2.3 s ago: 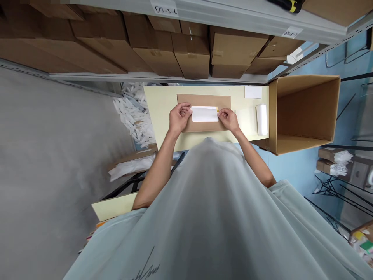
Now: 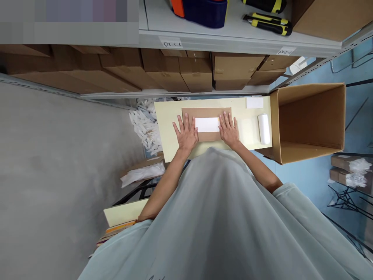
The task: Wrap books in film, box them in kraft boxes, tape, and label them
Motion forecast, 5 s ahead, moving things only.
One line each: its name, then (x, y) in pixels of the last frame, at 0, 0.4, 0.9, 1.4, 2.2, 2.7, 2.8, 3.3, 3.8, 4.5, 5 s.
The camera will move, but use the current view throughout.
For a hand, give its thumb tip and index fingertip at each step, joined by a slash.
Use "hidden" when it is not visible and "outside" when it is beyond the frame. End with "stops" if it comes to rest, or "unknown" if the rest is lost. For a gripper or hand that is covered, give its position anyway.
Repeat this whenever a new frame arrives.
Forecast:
small kraft box: (207, 125) (207, 125) (207, 125) (207, 125) (207, 125) (208, 123) (207, 126) (207, 133) (214, 125) (325, 123) (282, 122)
white shipping label: (207, 124) (207, 124) (207, 124) (207, 124) (207, 124) (206, 114) (206, 112) hidden hidden hidden hidden
left hand: (199, 128)/(196, 116) (202, 129)/(200, 117) (199, 131)/(196, 118) (206, 137)/(202, 124) (194, 132)/(182, 119) (194, 135)/(189, 132) (189, 132)/(187, 133) (192, 134)/(188, 133) (201, 133)/(195, 134) (319, 117)/(320, 105) (278, 113)/(276, 112)
right hand: (219, 126)/(218, 116) (219, 127)/(217, 116) (219, 129)/(217, 119) (216, 135)/(216, 124) (229, 129)/(233, 118) (228, 133)/(227, 127) (232, 128)/(229, 128) (229, 128)/(231, 128) (239, 134)/(236, 136) (323, 140)/(320, 138) (282, 129)/(281, 132)

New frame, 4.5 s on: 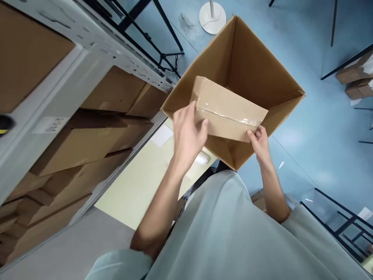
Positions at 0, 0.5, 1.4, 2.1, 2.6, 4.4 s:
small kraft box: (228, 111) (228, 105) (223, 104) (195, 113) (199, 117) (212, 105)
left hand: (205, 121)/(195, 102) (214, 103)/(213, 102) (213, 102)/(213, 96) (181, 107)/(176, 101) (188, 113)/(181, 105) (212, 112)/(211, 110)
right hand: (247, 131)/(251, 123) (233, 114)/(237, 115) (227, 116)/(231, 116) (200, 130)/(206, 126) (203, 129)/(209, 130) (217, 117)/(215, 120)

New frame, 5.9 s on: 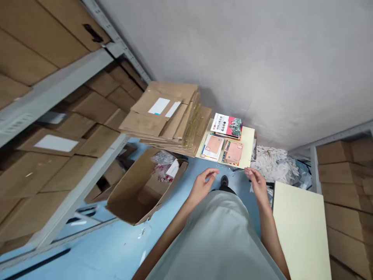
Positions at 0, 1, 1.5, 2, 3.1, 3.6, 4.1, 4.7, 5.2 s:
small pink book with tree cover: (234, 152) (234, 152) (234, 154) (233, 151) (332, 262) (343, 266) (364, 267) (362, 255) outside
left hand: (216, 173)/(218, 172) (212, 147)/(211, 143) (215, 148)/(214, 145) (229, 157)/(225, 158) (334, 263)/(336, 262) (371, 274)/(345, 255) outside outside/(365, 251) outside
right hand: (249, 171)/(245, 169) (230, 150)/(229, 150) (234, 157)/(239, 157) (232, 155)/(233, 160) outside/(330, 269) outside outside/(369, 271) outside outside

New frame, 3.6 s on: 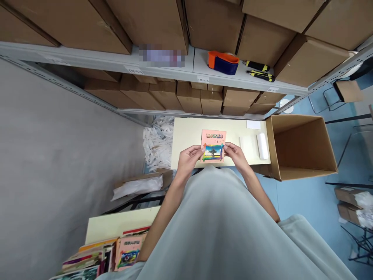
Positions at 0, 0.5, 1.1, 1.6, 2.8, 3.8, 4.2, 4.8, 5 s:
small pink book with tree cover: (213, 146) (207, 137) (200, 133) (200, 129) (204, 134) (203, 137) (198, 146) (195, 144) (196, 143)
left hand: (206, 148)/(204, 148) (207, 148)/(208, 143) (193, 136)/(194, 135) (195, 136)/(194, 127) (193, 136)/(196, 135) (191, 141)/(191, 141) (179, 142)/(180, 141) (182, 141)/(183, 145) (178, 136)/(184, 145)
right hand: (223, 145)/(221, 145) (208, 140)/(208, 139) (208, 134)/(212, 129) (203, 128)/(199, 131) (207, 133)/(205, 132) (206, 139)/(206, 137) (202, 142)/(203, 139) (201, 139)/(206, 149) (206, 134)/(207, 147)

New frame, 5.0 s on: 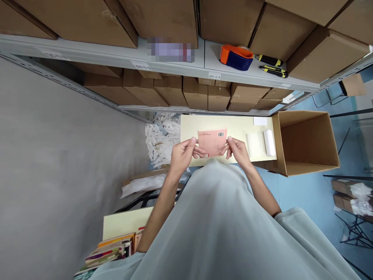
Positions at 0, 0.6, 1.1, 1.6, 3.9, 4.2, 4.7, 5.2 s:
small pink book with tree cover: (212, 143) (200, 142) (191, 125) stops
length of clear film: hidden (254, 143) (254, 143) (254, 143) (238, 140) (239, 142) (225, 142) (225, 142)
right hand: (227, 136)/(224, 147) (203, 141)/(204, 142) (199, 136)/(200, 137) (261, 140)/(261, 141) (266, 142)/(271, 137) (266, 145)/(273, 140) (222, 141)/(221, 134) (195, 137)/(193, 133)

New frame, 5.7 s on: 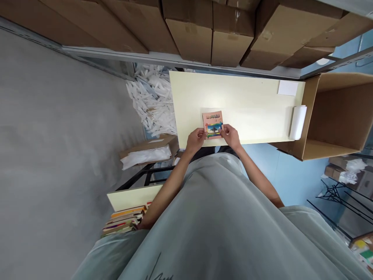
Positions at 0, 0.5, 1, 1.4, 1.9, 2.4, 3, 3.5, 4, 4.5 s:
small pink book with tree cover: (213, 124) (212, 126) (212, 126) (215, 126) (230, 124) (232, 124) (243, 122) (243, 122) (233, 124) (231, 125)
length of clear film: (245, 124) (245, 124) (245, 124) (248, 126) (255, 121) (257, 123) (286, 114) (286, 114) (251, 118) (243, 118)
yellow and black utility knife: outside outside outside outside outside outside outside (343, 12) (253, 124) (244, 117)
left hand: (207, 133)/(207, 132) (204, 132)/(204, 132) (201, 130)/(199, 127) (208, 129)/(208, 132) (236, 131)/(237, 131) (239, 129)/(243, 124) outside (219, 111)/(220, 105) (230, 125)/(232, 120) (237, 123)/(237, 111)
right hand: (219, 128)/(219, 129) (219, 131)/(219, 131) (220, 130)/(219, 127) (208, 140)/(211, 131) (238, 136)/(234, 134) (251, 132)/(248, 131) outside (336, 28)/(345, 1) (252, 127)/(253, 120) (242, 119)/(243, 114)

